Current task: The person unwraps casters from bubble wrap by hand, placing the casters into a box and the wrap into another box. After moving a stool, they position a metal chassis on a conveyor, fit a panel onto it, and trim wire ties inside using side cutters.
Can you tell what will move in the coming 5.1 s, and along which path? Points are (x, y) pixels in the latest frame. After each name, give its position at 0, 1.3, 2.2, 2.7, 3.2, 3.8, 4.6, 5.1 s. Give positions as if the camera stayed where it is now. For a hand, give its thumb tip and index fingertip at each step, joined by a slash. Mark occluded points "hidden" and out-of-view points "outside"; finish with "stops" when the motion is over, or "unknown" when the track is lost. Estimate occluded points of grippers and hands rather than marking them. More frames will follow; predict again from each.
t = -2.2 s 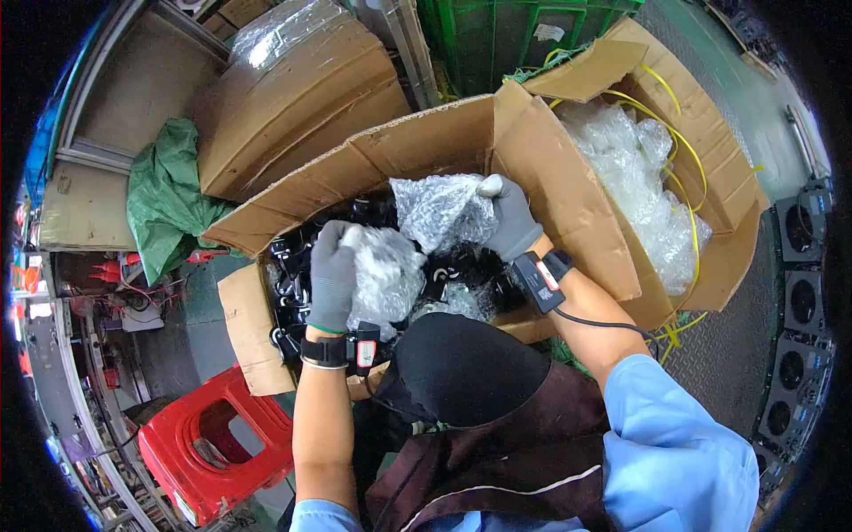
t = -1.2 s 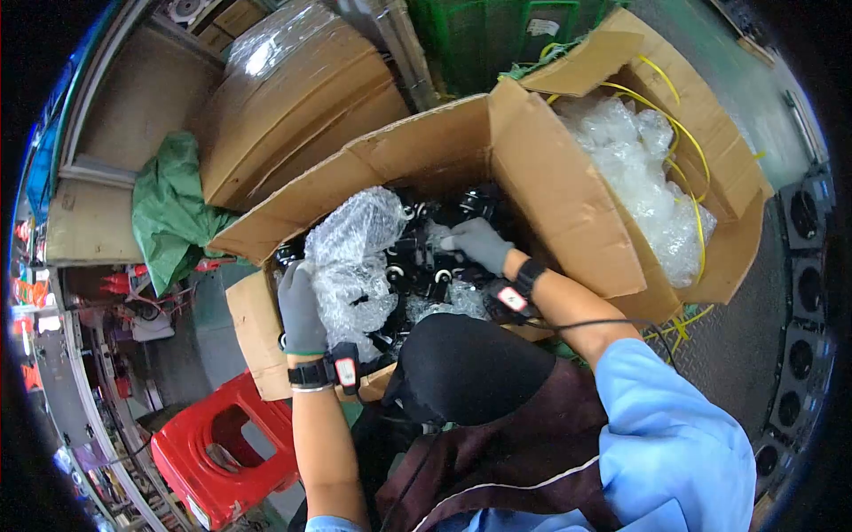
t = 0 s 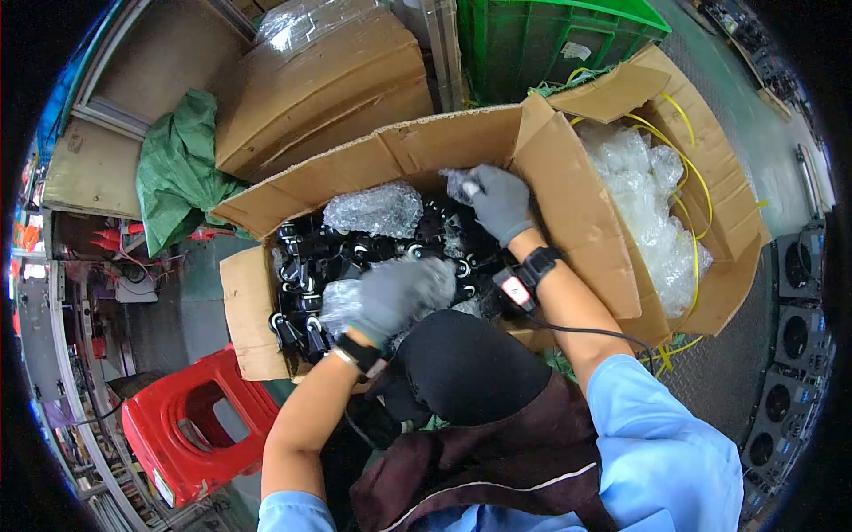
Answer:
bunch of clear bubble wrap: (357, 301) hidden (366, 259) (339, 315) (342, 304) (357, 287) (353, 298) (332, 302)
small bunch of clear bubble wrap: (462, 186) (467, 219) (554, 259) (476, 221) (460, 250) (467, 235) (478, 242) (476, 220)
left hand: (419, 285)/(421, 274) (350, 225)/(337, 206) (440, 245)/(431, 221) (424, 320)/(424, 314) (418, 269)/(411, 264) (419, 249)/(418, 247) (321, 294)/(322, 272) (308, 303)/(289, 270)
right hand: (468, 184)/(472, 184) (469, 199)/(482, 189) (518, 278)/(518, 273) (419, 221)/(426, 203) (441, 237)/(439, 232) (457, 212)/(458, 206) (457, 220)/(468, 210) (430, 232)/(435, 231)

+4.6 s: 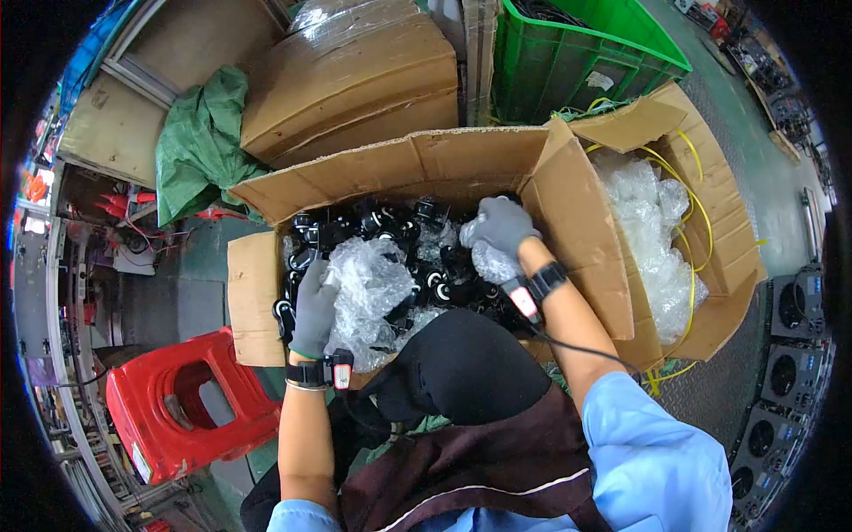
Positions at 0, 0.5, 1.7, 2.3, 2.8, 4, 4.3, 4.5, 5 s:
bunch of clear bubble wrap: (365, 293) (342, 294) (341, 292) (374, 314) (373, 313) (329, 325) (332, 292) (282, 303) (323, 289)
small bunch of clear bubble wrap: (490, 253) (488, 233) (499, 238) (493, 237) (452, 239) (528, 222) (508, 233) (502, 276) (432, 275)
left hand: (334, 284)/(337, 264) (318, 292)/(303, 258) (317, 285)/(312, 266) (361, 305)/(352, 273) (357, 287)/(341, 266) (308, 279)/(301, 266) (302, 256)/(308, 241) (303, 277)/(302, 253) (311, 259)/(294, 235)
right hand: (472, 229)/(483, 221) (442, 238)/(446, 238) (481, 201)/(476, 196) (445, 237)/(445, 233) (419, 221)/(424, 217) (554, 154)/(545, 161) (544, 154)/(539, 160) (497, 208)/(494, 202) (362, 204)/(375, 197)

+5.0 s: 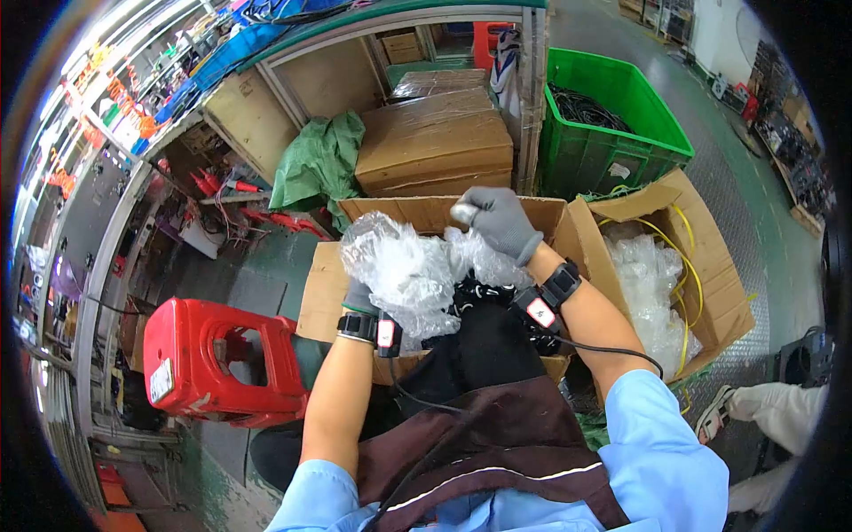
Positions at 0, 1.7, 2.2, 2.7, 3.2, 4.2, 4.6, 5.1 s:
bunch of clear bubble wrap: (402, 277) (458, 283) (477, 251) (618, 243) (649, 300) hidden hidden hidden
small bunch of clear bubble wrap: (482, 258) (521, 281) hidden hidden hidden hidden hidden hidden
left hand: (400, 255)/(393, 236) (462, 254)/(455, 255) (483, 219)/(483, 219) (574, 181)/(592, 191) (369, 288)/(371, 287) (407, 313)/(391, 284) (409, 325)/(369, 294) (471, 310)/(470, 282)
right hand: (455, 211)/(460, 213) (526, 231)/(521, 249) (487, 268)/(516, 201) (622, 231)/(620, 221) (643, 335)/(648, 331) (374, 275)/(366, 263) (414, 278)/(400, 277) (521, 298)/(511, 296)

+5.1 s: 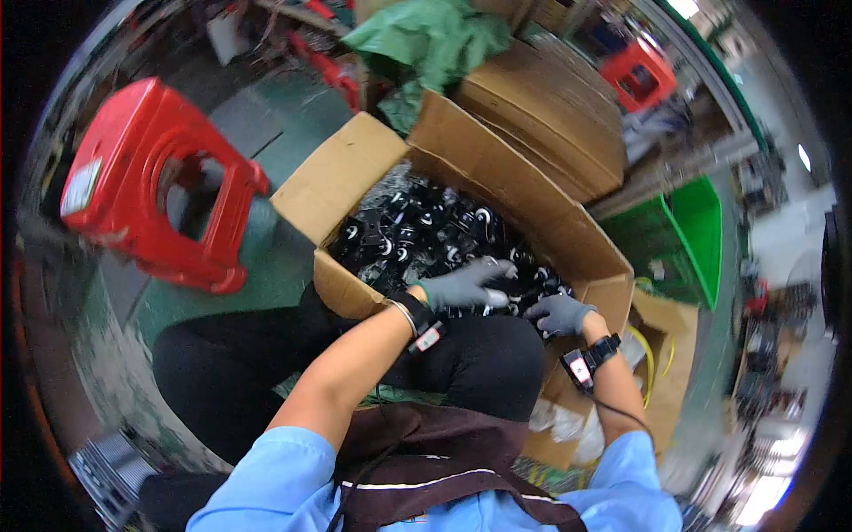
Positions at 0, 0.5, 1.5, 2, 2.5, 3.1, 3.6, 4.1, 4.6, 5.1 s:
wad of clear bubble wrap: hidden hidden (422, 238) (447, 221) (494, 205) (458, 221) (372, 238) (422, 215) (390, 204) (398, 191)
left hand: (499, 306)/(509, 275) (395, 251)/(375, 202) (397, 207)/(399, 199) (385, 211)/(390, 205) (393, 199)/(398, 197) (449, 219)/(441, 215) (357, 213)/(356, 214) (435, 220)/(414, 185) (394, 173)/(393, 172) (380, 159)/(382, 164)
right hand: (538, 321)/(527, 311) (385, 233)/(389, 202) (421, 221)/(426, 215) (452, 207)/(445, 201) (512, 181)/(493, 179) (487, 189)/(470, 186) (389, 180)/(405, 169) (473, 169)/(478, 175) (441, 236)/(442, 233) (453, 230)/(456, 221)

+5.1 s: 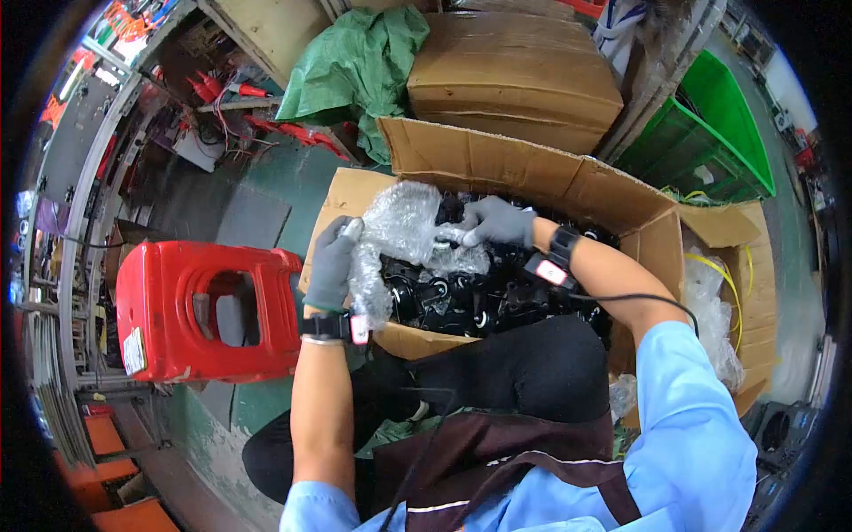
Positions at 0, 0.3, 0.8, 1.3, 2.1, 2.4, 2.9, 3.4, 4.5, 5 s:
wad of clear bubble wrap: (391, 242) (403, 244) (477, 278) (486, 298) (361, 295) (436, 265) (407, 269) (387, 247) (378, 258) (379, 285)
left hand: (357, 223)/(364, 225) (363, 231)/(368, 223) (457, 244)/(460, 227) (454, 263)/(461, 250) (326, 292)/(322, 292) (405, 237)/(394, 211) (402, 232)/(402, 227) (367, 219)/(376, 213) (375, 210)/(372, 211) (376, 249)/(389, 231)
right hand: (469, 246)/(470, 234) (499, 212)/(501, 202) (477, 231)/(464, 223) (501, 256)/(494, 242) (441, 213)/(437, 208) (460, 209)/(459, 202) (469, 196)/(460, 176) (434, 221)/(435, 217) (434, 251)/(431, 246) (450, 252)/(449, 244)

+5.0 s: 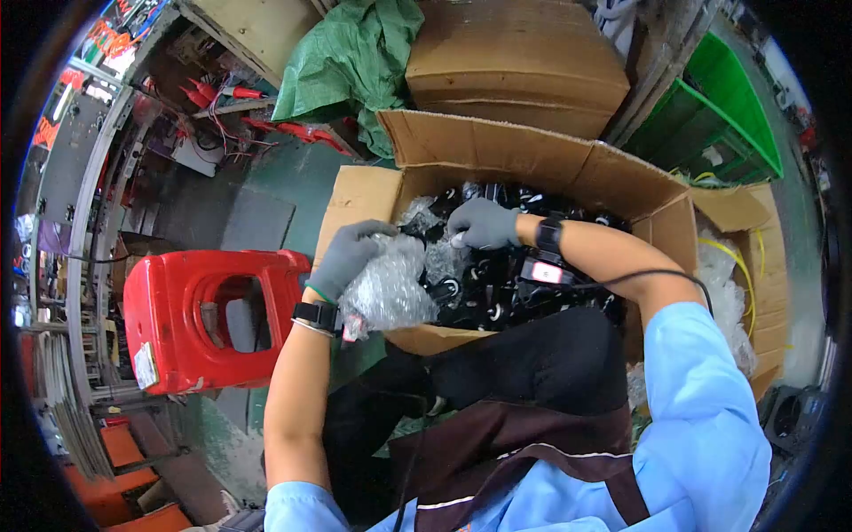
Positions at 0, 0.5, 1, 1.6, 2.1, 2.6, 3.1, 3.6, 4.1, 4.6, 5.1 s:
wad of clear bubble wrap: (389, 285) (472, 269) (447, 272) (418, 291) (461, 280) (708, 326) (699, 318) hidden hidden hidden hidden
scrap of clear bubble wrap: (636, 386) (636, 386) (636, 386) (636, 386) (636, 386) (636, 386) (636, 386) (614, 374) (614, 389) hidden hidden
red plastic stool: (210, 321) (210, 321) (210, 321) (210, 321) (210, 321) (210, 321) (210, 321) (210, 321) (210, 321) (210, 321) (179, 319)
left hand: (384, 247)/(396, 228) (461, 224)/(464, 218) (453, 224)/(458, 216) (410, 235)/(411, 212) (443, 237)/(439, 229) (698, 286)/(702, 232) (140, 433)/(135, 404) (197, 422)/(206, 409) (211, 439)/(223, 429) (217, 446)/(222, 440) (114, 386)/(116, 370)
right hand: (460, 245)/(459, 237) (505, 184)/(485, 184) (473, 212)/(457, 191) (461, 198)/(462, 192) (471, 233)/(473, 215) (723, 303)/(739, 264) (674, 313)/(674, 304) (613, 388)/(615, 369) (617, 404)/(617, 392) (769, 327)/(769, 318) (375, 56)/(380, 46)

